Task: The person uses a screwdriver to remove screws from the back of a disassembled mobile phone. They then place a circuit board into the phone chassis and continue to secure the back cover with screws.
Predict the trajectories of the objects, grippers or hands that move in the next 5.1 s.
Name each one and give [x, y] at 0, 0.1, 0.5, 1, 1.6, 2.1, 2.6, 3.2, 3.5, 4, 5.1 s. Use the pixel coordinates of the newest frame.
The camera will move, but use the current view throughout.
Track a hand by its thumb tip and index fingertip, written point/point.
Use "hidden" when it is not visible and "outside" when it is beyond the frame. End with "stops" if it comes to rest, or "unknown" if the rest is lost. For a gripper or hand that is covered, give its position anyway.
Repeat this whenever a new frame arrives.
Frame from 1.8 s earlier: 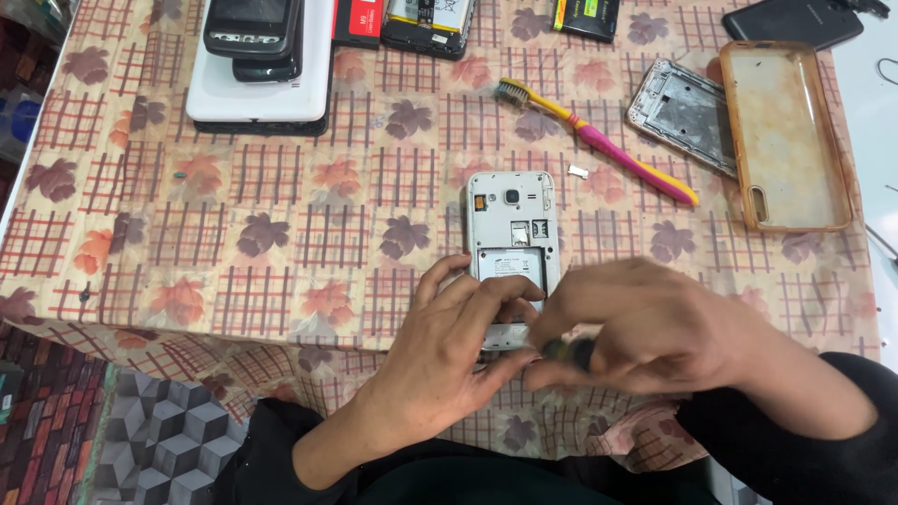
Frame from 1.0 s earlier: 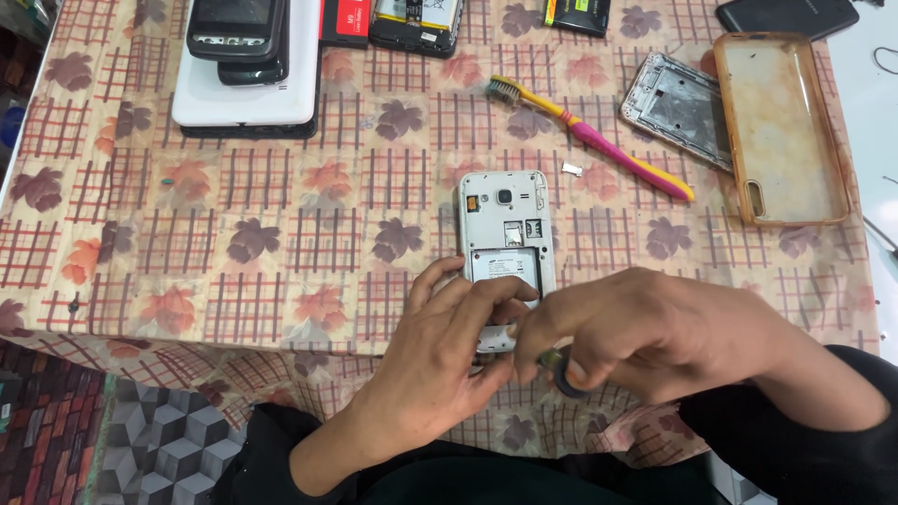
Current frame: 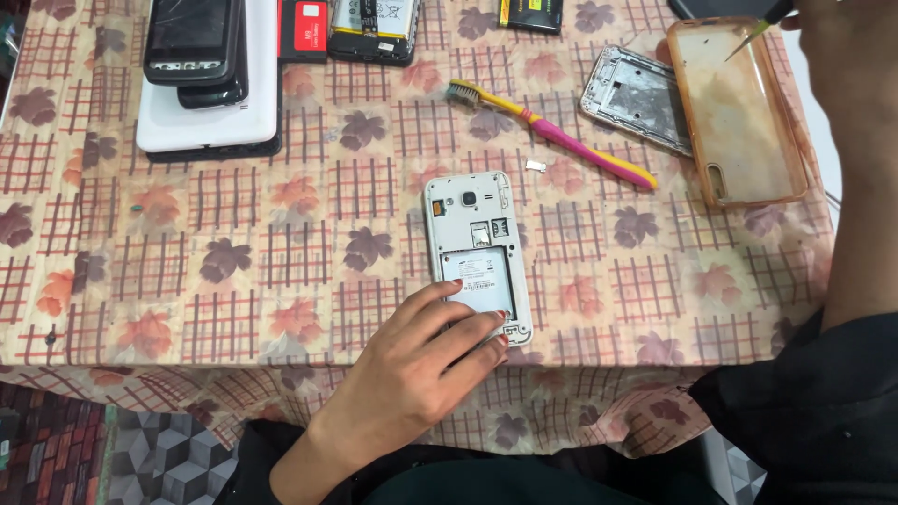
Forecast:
green and black screwdriver: [780, 10] [769, 7] [763, 3] [758, 5] [755, 4] [750, 16] [759, 10] [729, 26] [644, 128] [572, 222] [558, 230]
left hand: [489, 363]/[495, 351] [486, 363]/[497, 348] [487, 361]/[496, 349] [488, 363]/[498, 348] [489, 362]/[496, 348] [485, 360]/[492, 346] [487, 360]/[496, 346] [482, 359]/[481, 328] [477, 342]/[478, 311] stops
right hand: [803, 13]/[794, 8] [795, 17]/[787, 8] [787, 18]/outside [777, 13]/outside [778, 17]/outside [778, 21]/[781, 7] [791, 12]/outside [743, 39]/[765, 4] [628, 156]/[721, 36] [564, 251]/[616, 157] [554, 265]/[596, 178]

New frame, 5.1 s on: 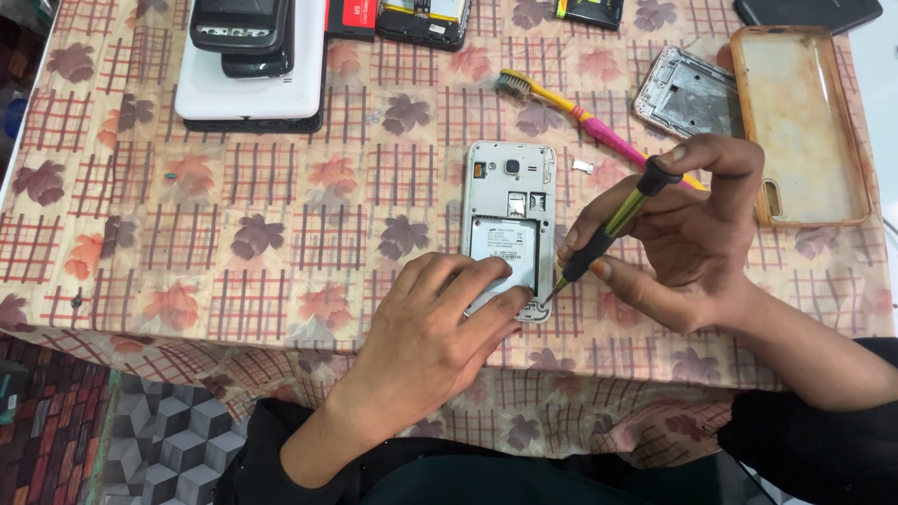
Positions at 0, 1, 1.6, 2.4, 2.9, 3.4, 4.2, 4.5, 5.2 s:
white phone with back cover off: [508, 233] [509, 230] [509, 231] [510, 231] [509, 232] [457, 239] [477, 248] stops
green and black screwdriver: [615, 224] [598, 313] [602, 297] [609, 250] [633, 233] [674, 152] [824, 31] [817, 34] [816, 30]
left hand: [506, 331]/[518, 296] [507, 331]/[518, 290] [507, 332]/[512, 295] [514, 332]/[514, 290] [513, 332]/[508, 290] [401, 274]/[365, 243] [484, 316]/[493, 282] [490, 322]/[507, 291] [494, 330]/[509, 311]
right hand: [603, 261]/[668, 172] [577, 343]/[611, 307] [587, 326]/[632, 277] [601, 274]/[675, 213] [622, 256]/[709, 184] [667, 171]/[773, 97] [869, 39]/[853, 47] [856, 41]/[837, 53] [857, 32]/[840, 45]

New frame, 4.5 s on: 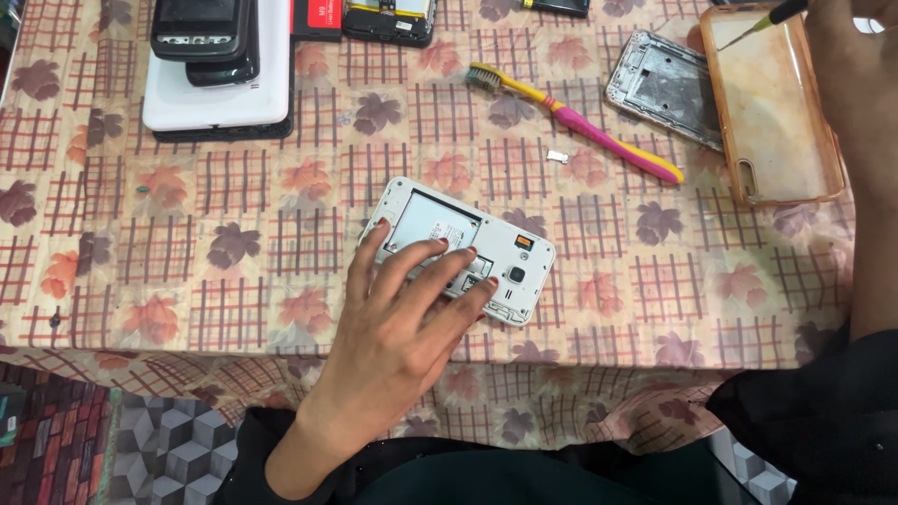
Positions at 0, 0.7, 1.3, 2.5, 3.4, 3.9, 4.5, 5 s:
green and black screwdriver: [793, 7] [790, 3] [674, 146] [602, 245] [601, 235] [607, 247] [612, 255] [620, 262]
left hand: [471, 322]/[485, 291] [474, 331]/[488, 311] [482, 330]/[490, 303] stops
right hand: [832, 12]/[815, 25] [831, 3]/[815, 18] [648, 162]/[684, 101] [592, 272]/[657, 201] [589, 258]/[650, 180] [601, 277]/[668, 205] [601, 280]/[668, 211] [600, 283]/[661, 214]

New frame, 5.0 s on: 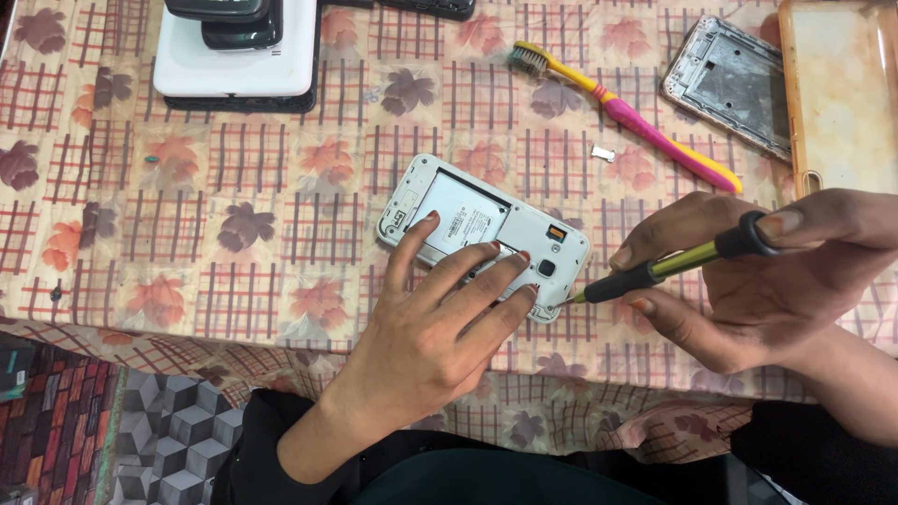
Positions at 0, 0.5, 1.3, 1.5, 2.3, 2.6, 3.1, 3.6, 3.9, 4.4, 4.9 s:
green and black screwdriver: [666, 267] [666, 267] [652, 282] [641, 295] [642, 271] [650, 280] [664, 318] [673, 343] [696, 304] [672, 312] [675, 308]
right hand: [637, 285]/[726, 220] [645, 289]/[686, 238] [692, 333]/[676, 293] [654, 322]/[699, 279] [621, 317]/[651, 250] [629, 323]/[638, 268] [651, 347]/[616, 290] [656, 374]/[622, 318] [664, 335]/[634, 283] [752, 302]/[624, 301] [752, 297]/[632, 301]

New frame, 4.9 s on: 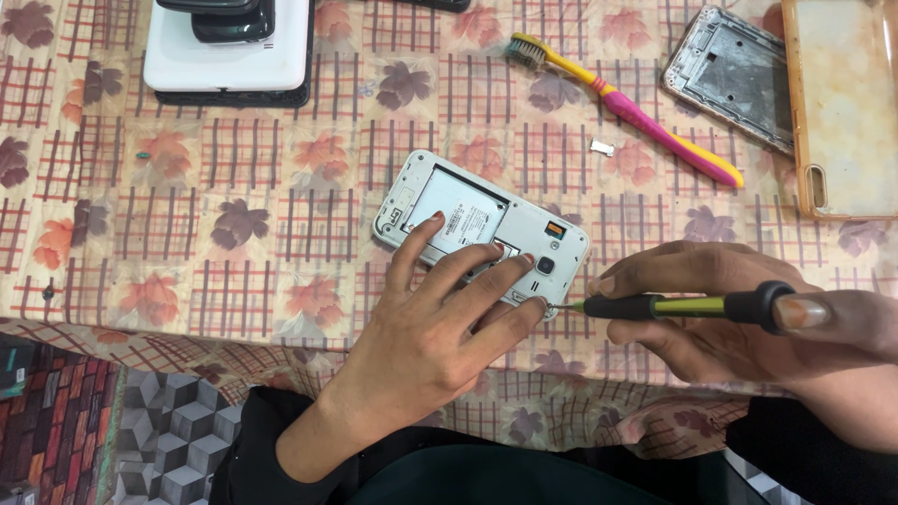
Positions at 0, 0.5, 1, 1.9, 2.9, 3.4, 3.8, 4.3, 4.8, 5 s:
green and black screwdriver: [673, 306] [656, 295] [724, 252] [886, 24] outside [868, 5] [886, 53] [684, 229] [673, 264] [674, 272]
left hand: [515, 332]/[531, 312] [511, 327]/[528, 306] [509, 332]/[517, 323] [491, 340]/[519, 330] [485, 336]/[511, 322] [473, 321]/[497, 299] [474, 336]/[503, 300] [521, 343]/[531, 326] [520, 341]/[531, 324] [521, 346]/[539, 320]
right hand: [751, 295]/[631, 298] [717, 306]/[624, 296] [653, 270]/[848, 245] outside [892, 18]/outside outside [864, 82]/[865, 56] [645, 254]/[778, 136] [639, 293]/[725, 209] [635, 299]/[672, 226]

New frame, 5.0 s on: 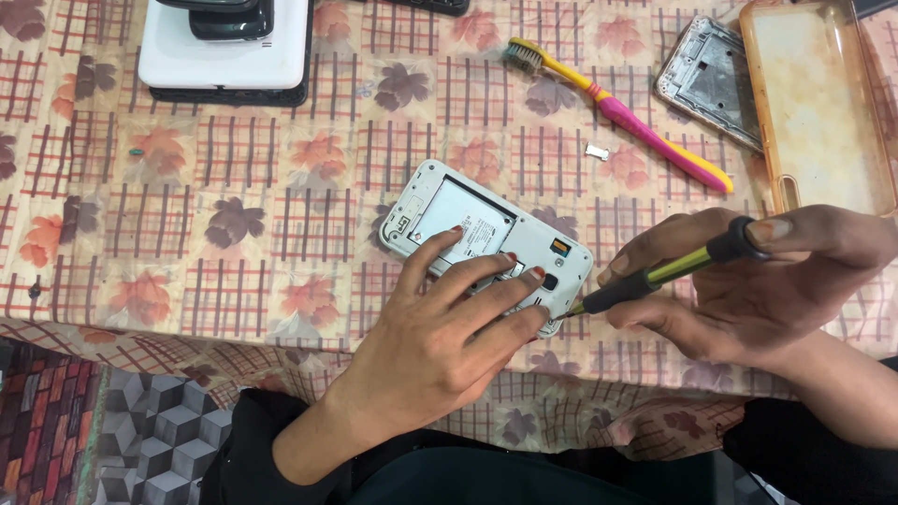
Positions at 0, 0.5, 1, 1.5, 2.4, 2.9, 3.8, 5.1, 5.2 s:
green and black screwdriver: [669, 272] [676, 271] [682, 261] [680, 263] [669, 243] [668, 239] [709, 273] [664, 228] [663, 227]
right hand: [631, 298]/[668, 227] [719, 277]/[651, 278] [758, 244]/[674, 271] [749, 246]/[665, 279] [647, 271]/[729, 175] [649, 266]/[732, 178] [730, 294]/[731, 209] [652, 243]/[730, 162] [648, 245]/[727, 164]

